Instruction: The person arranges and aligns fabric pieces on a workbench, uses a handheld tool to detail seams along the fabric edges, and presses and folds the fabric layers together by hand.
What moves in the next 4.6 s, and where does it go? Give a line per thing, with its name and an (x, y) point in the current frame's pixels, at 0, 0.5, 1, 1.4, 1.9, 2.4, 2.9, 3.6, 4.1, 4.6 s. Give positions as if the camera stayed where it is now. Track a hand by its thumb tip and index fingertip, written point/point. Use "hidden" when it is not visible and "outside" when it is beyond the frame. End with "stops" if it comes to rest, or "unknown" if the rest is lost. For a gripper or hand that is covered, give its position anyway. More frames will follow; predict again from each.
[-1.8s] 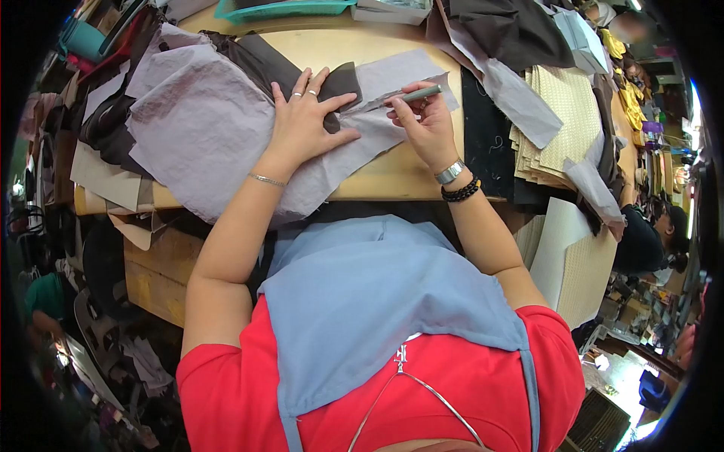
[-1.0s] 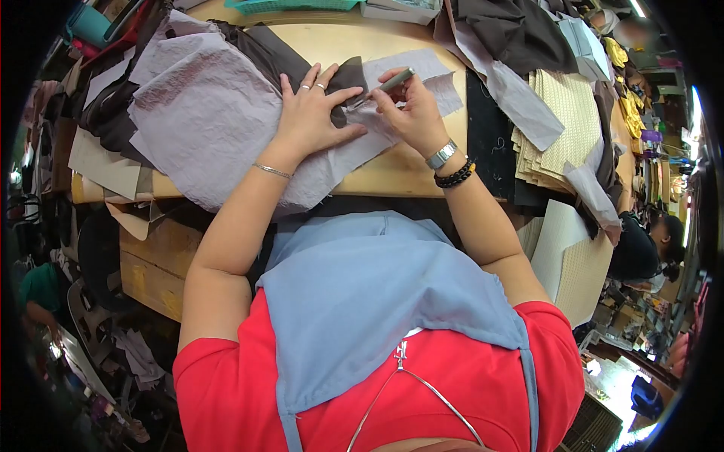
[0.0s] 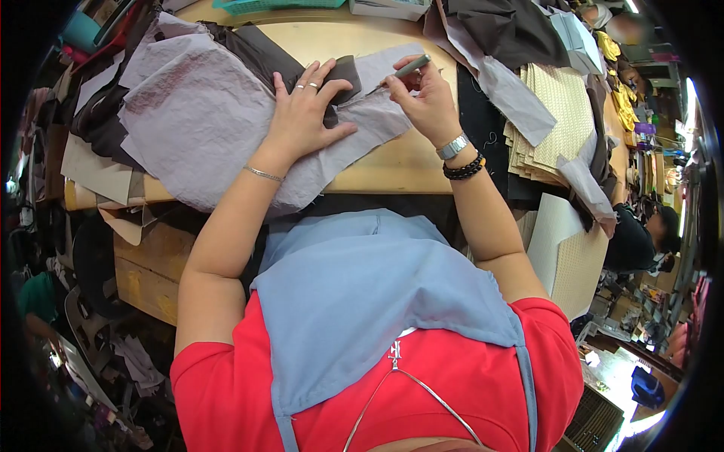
grey-handled pointed hand tool: (404, 71) (398, 72) (391, 72) (394, 72) (388, 73) (388, 77) (432, 74) (465, 96) (484, 110) (484, 110)
lavender and dark brown sewn fabric piece: (267, 115) (269, 116) (270, 117) (271, 116) (272, 115) (272, 115) (272, 115) (304, 107) (297, 108) (308, 113)
left hand: (351, 126)/(347, 88) (352, 126)/(345, 104) (351, 126)/(345, 108) (351, 128)/(347, 110) (351, 128)/(352, 111) unknown
right hand: (389, 80)/(396, 69) (385, 81)/(393, 69) (377, 83)/(385, 70) (381, 83)/(389, 70) (374, 86)/(381, 72) (376, 90)/(382, 76) (418, 82)/(426, 71) (468, 115)/(473, 106) (430, 110)/(433, 103) (431, 110)/(435, 100)

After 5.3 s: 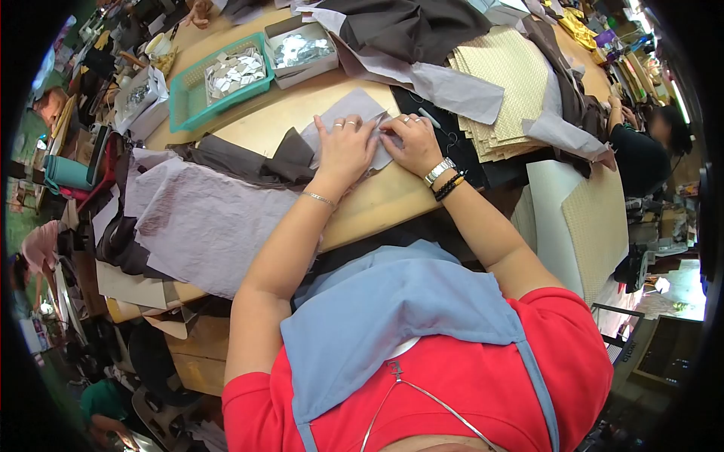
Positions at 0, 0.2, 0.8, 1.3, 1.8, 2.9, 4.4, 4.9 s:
lavender and dark brown sewn fabric piece: (283, 186) (282, 187) (282, 187) (280, 188) (271, 190) (251, 197) (249, 203) (245, 205)
left hand: (374, 139)/(372, 124) (378, 135)/(377, 121) (380, 135)/(379, 119) (358, 159)/(353, 140) (341, 183)/(331, 161) (320, 184)/(304, 167) (314, 191)/(312, 178) (308, 195)/(297, 180)
right hand: (384, 138)/(385, 131) (387, 137)/(387, 130) (397, 131)/(386, 113) (391, 137)/(380, 123) (385, 140)/(366, 131) (329, 172)/(325, 167) (346, 170)/(327, 166) (339, 177)/(313, 177)

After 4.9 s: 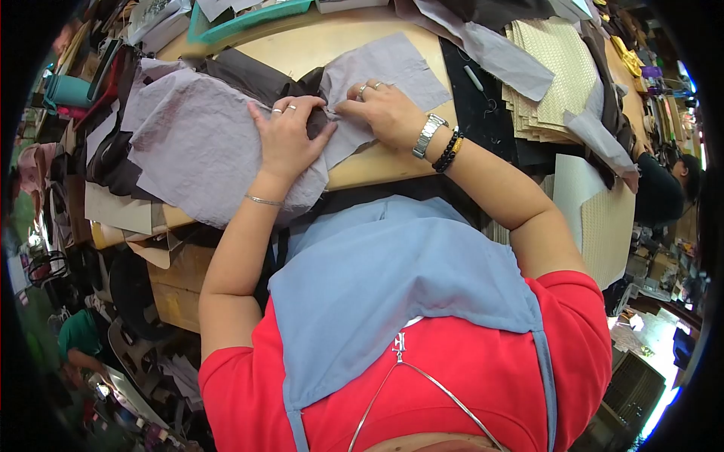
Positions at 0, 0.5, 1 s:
left hand: (331, 125)/(322, 106) (309, 137)/(310, 128) (308, 138)/(311, 128)

